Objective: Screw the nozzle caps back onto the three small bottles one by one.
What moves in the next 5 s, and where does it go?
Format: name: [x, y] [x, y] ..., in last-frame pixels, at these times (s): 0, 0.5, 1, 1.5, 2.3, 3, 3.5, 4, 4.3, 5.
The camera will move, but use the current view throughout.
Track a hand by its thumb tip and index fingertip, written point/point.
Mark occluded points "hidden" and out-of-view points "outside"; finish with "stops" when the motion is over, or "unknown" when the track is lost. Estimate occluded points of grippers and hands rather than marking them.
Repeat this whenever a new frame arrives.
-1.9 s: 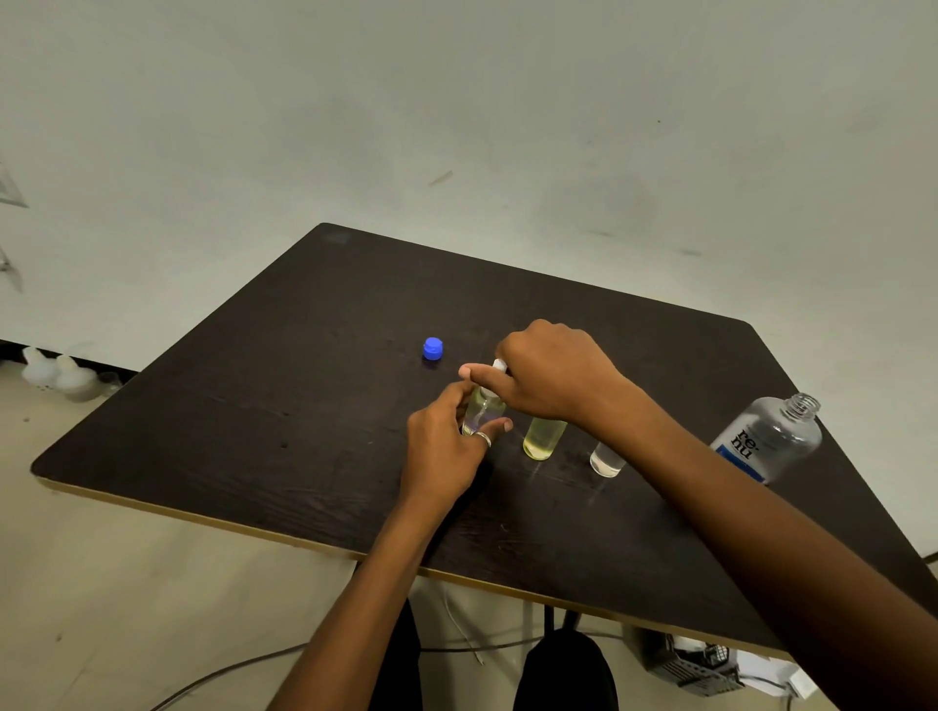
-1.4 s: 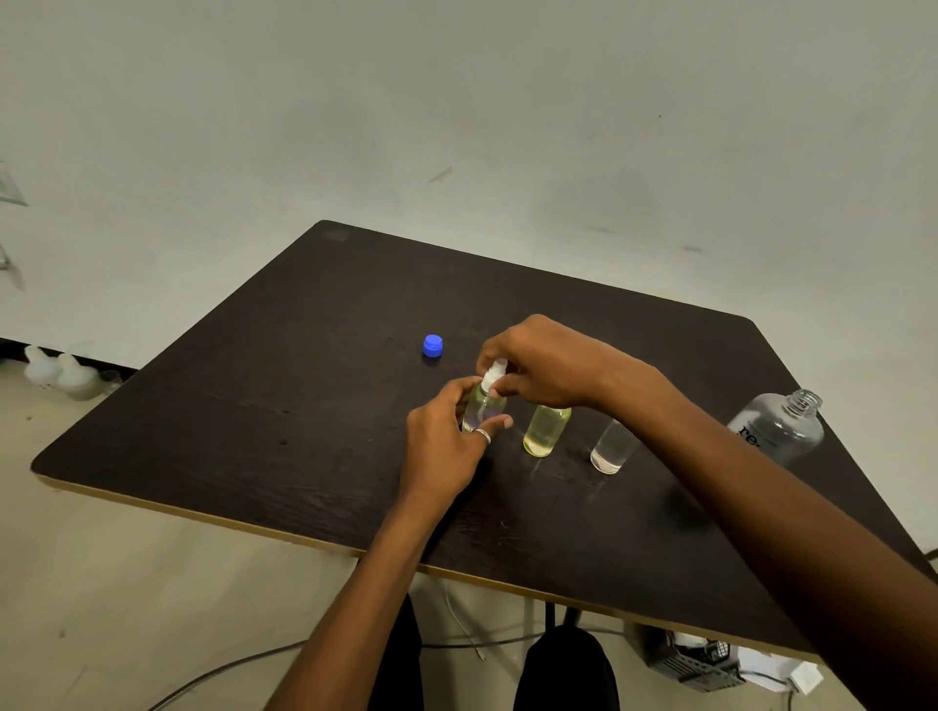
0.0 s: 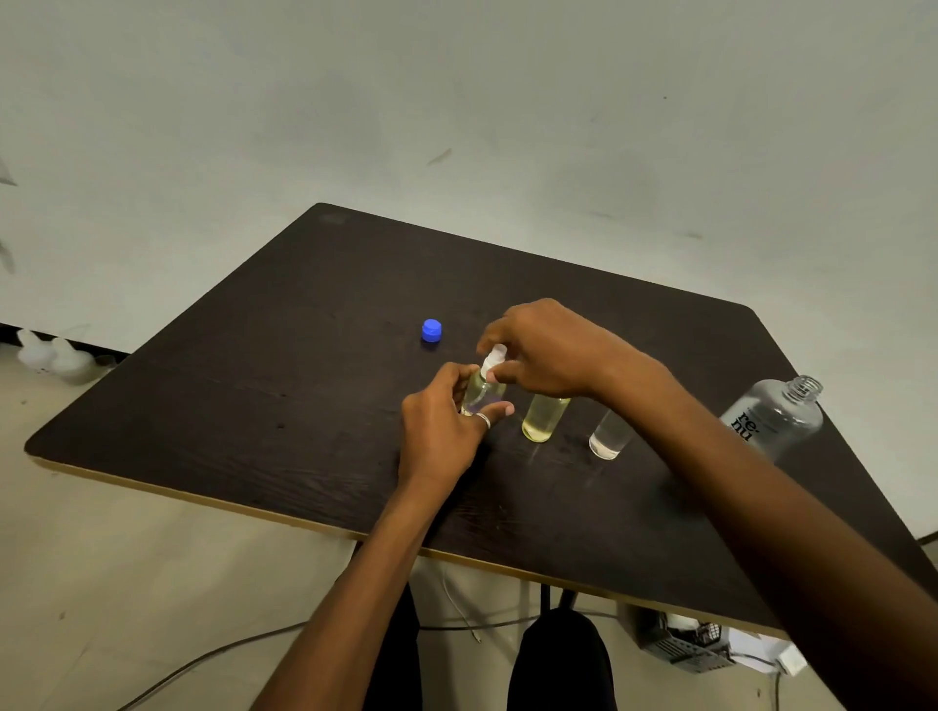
purple spray nozzle cap: hidden hidden hidden [556, 359] [556, 359] [574, 357] [658, 310] [633, 321] [612, 323] [589, 328]
left hand: [513, 409]/[481, 375] [509, 406]/[481, 378] [495, 410]/[477, 379] [524, 418]/[461, 352] [586, 431]/[528, 368] [562, 420]/[545, 383] stops
right hand: [485, 368]/[483, 353] [491, 362]/[500, 358] [487, 362]/[500, 359] [540, 292]/[571, 333] [557, 327]/[580, 339] [548, 352]/[565, 356] [623, 328]/[624, 316] [612, 336]/[605, 328] [593, 344]/[584, 333] [572, 351]/[563, 343]

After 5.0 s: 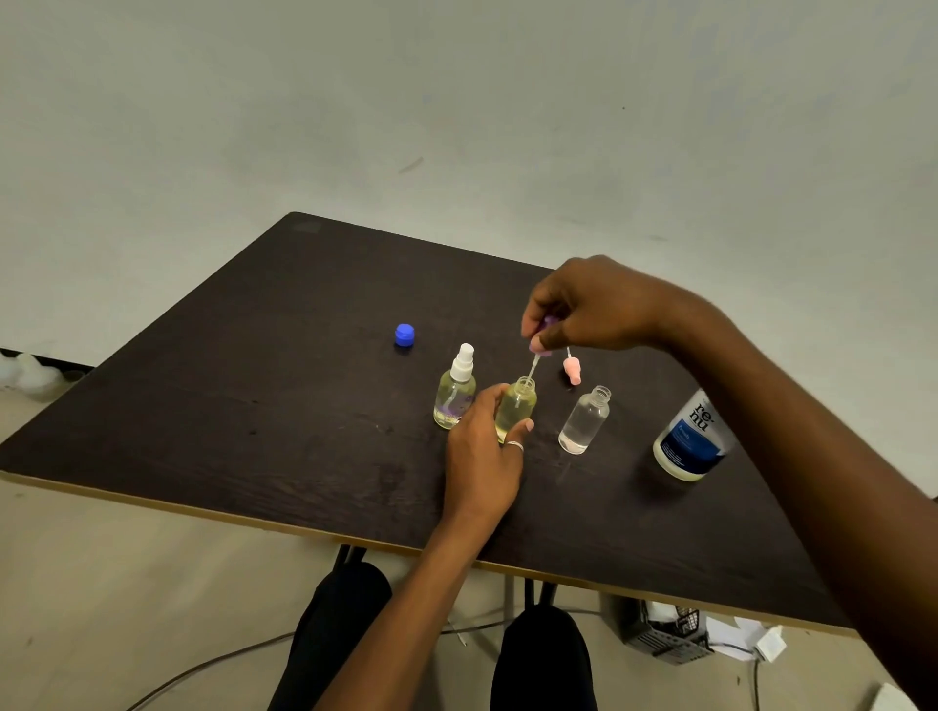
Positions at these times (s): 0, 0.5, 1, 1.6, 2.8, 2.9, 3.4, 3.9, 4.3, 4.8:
purple spray nozzle cap: [547, 327] [526, 375] [528, 367] [525, 380] stops
left hand: [527, 420]/[516, 387] [527, 420]/[515, 388] [527, 421]/[513, 389] [528, 421]/[518, 389] [528, 423]/[518, 392] [523, 428]/[517, 396] [507, 437]/[510, 400] [549, 436]/[492, 376] [587, 486]/[550, 427] [624, 437]/[577, 382]
right hand: [533, 349]/[526, 342] [530, 390]/[509, 381] [504, 380]/[533, 378] [525, 383]/[510, 376] [513, 380]/[535, 387] [506, 379]/[539, 391] [499, 376]/[529, 387] [534, 314]/[579, 351] [607, 295]/[625, 335] [575, 334]/[600, 352]

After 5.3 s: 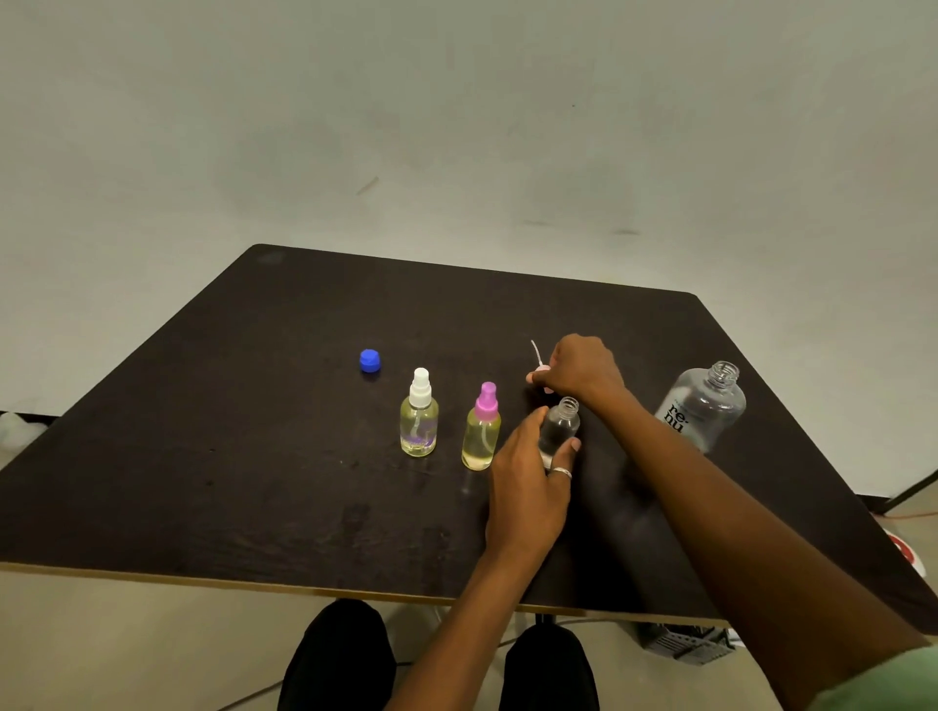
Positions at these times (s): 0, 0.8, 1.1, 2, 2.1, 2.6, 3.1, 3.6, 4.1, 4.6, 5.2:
peach spray nozzle cap: [542, 374] [639, 321] [627, 337] [574, 399] [570, 400] [570, 398] [566, 411] [574, 393] [569, 403] stops
right hand: [527, 378]/[554, 379] [632, 337]/[619, 320] [618, 352]/[602, 336] [576, 411]/[555, 398] [574, 412]/[553, 401] [550, 411]/[567, 405] [535, 383]/[580, 395] [542, 394]/[591, 402] [566, 410]/[547, 393] [567, 407]/[558, 399] [571, 404]/[568, 400]

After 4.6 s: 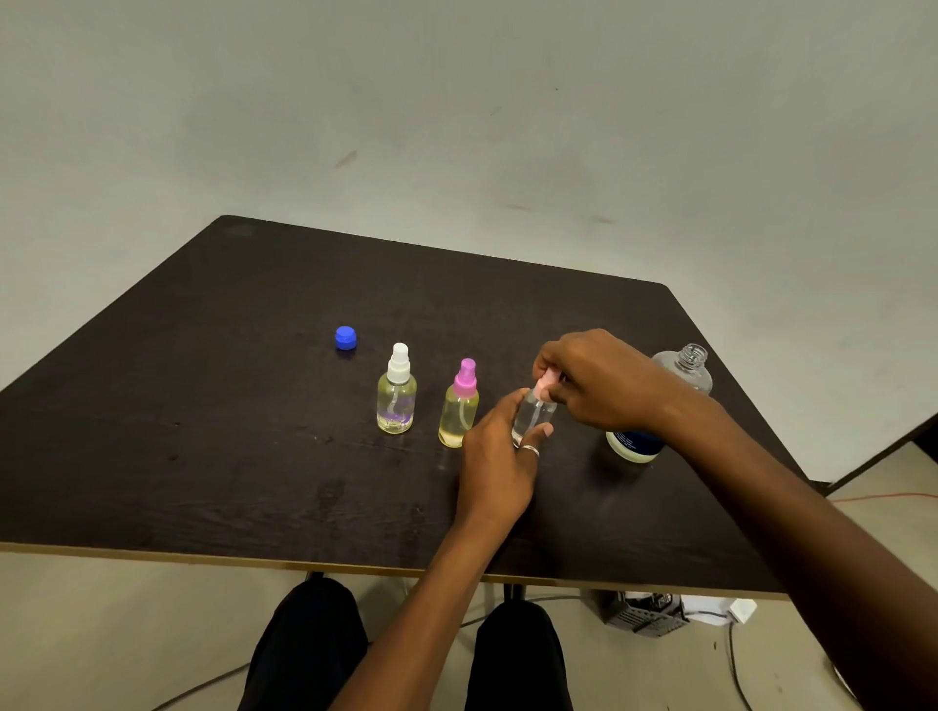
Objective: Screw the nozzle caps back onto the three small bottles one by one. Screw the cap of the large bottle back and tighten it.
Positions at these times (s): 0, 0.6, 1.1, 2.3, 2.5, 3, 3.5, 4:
large clear bottle with blue label: [658, 408] [658, 408] [658, 408] [692, 420] [693, 434] [409, 483] [211, 389] [212, 360]
left hand: [548, 426]/[534, 388] [540, 427]/[529, 390] [541, 432]/[533, 392] [657, 474]/[616, 401] [660, 473]/[614, 397] [525, 456]/[433, 364] [354, 407]/[300, 355] [347, 394]/[292, 344]
right hand: [545, 386]/[536, 378] [549, 382]/[545, 379] [546, 384]/[544, 373] [643, 392]/[676, 344] [644, 397]/[672, 356] [435, 401]/[461, 328] [272, 383]/[303, 325] [255, 336]/[306, 308]

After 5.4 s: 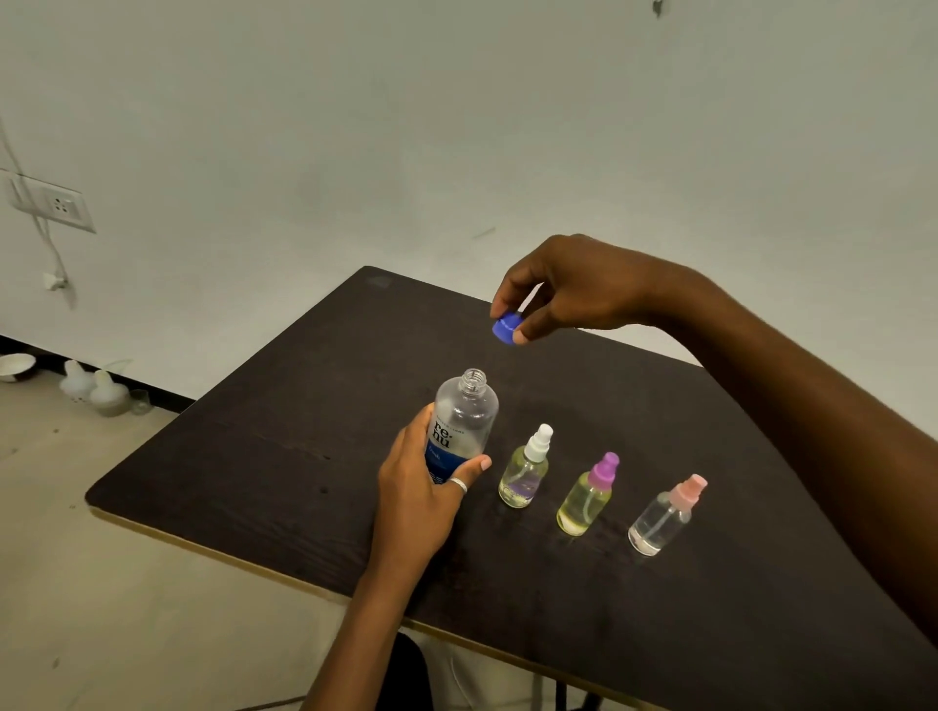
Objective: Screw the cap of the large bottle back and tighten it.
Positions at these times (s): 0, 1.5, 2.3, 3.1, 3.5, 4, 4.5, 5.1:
blue screw cap: [507, 328] [474, 385] hidden [477, 375] [475, 366] [481, 367] [476, 375] [482, 366]
right hand: [518, 336]/[497, 317] [443, 371]/[495, 368] [441, 371]/[500, 371] [472, 378]/[454, 361] [451, 373]/[490, 373] [437, 359]/[513, 377] [479, 369]/[464, 360] [444, 365]/[511, 382]

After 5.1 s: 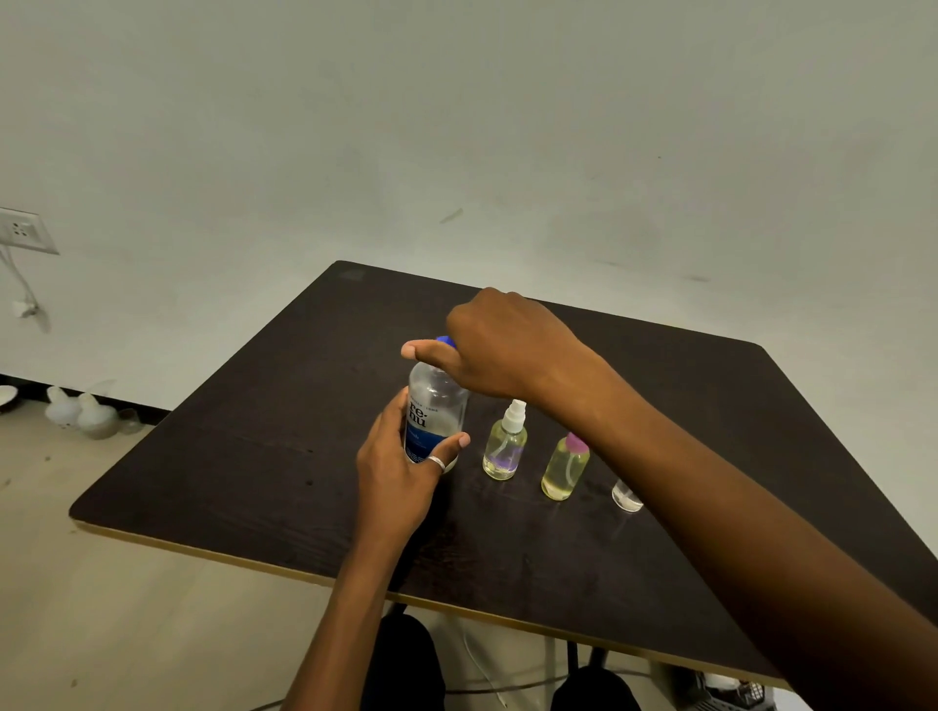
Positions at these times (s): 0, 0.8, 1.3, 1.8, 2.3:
right hand: [408, 345]/[477, 356] [417, 346]/[456, 353] [419, 343]/[440, 346] [422, 340]/[443, 348] [476, 301]/[525, 356]

